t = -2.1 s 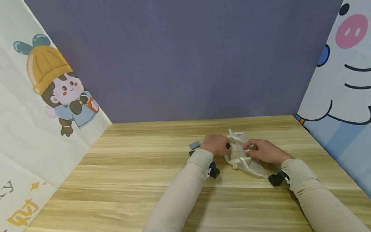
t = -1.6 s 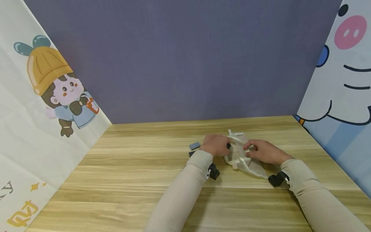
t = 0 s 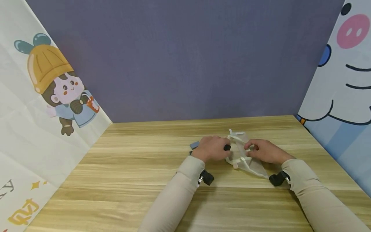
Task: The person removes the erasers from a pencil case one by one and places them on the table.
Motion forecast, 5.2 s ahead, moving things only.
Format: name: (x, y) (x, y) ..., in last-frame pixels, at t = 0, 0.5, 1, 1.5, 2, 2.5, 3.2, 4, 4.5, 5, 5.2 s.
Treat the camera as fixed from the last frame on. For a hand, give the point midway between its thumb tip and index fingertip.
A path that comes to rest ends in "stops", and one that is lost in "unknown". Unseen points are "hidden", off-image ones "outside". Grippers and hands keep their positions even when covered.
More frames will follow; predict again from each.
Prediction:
black eraser: (227, 148) (225, 150) (223, 149) (217, 150) (212, 150) (211, 153) (211, 155) (210, 157) stops
left hand: (233, 151) (231, 154) (229, 152) (223, 151) (219, 152) (218, 156) (218, 158) (217, 160) (217, 161) stops
right hand: (247, 152) (247, 152) (247, 152) (247, 151) (247, 152) (247, 151) (246, 146) (239, 140) (239, 138) stops

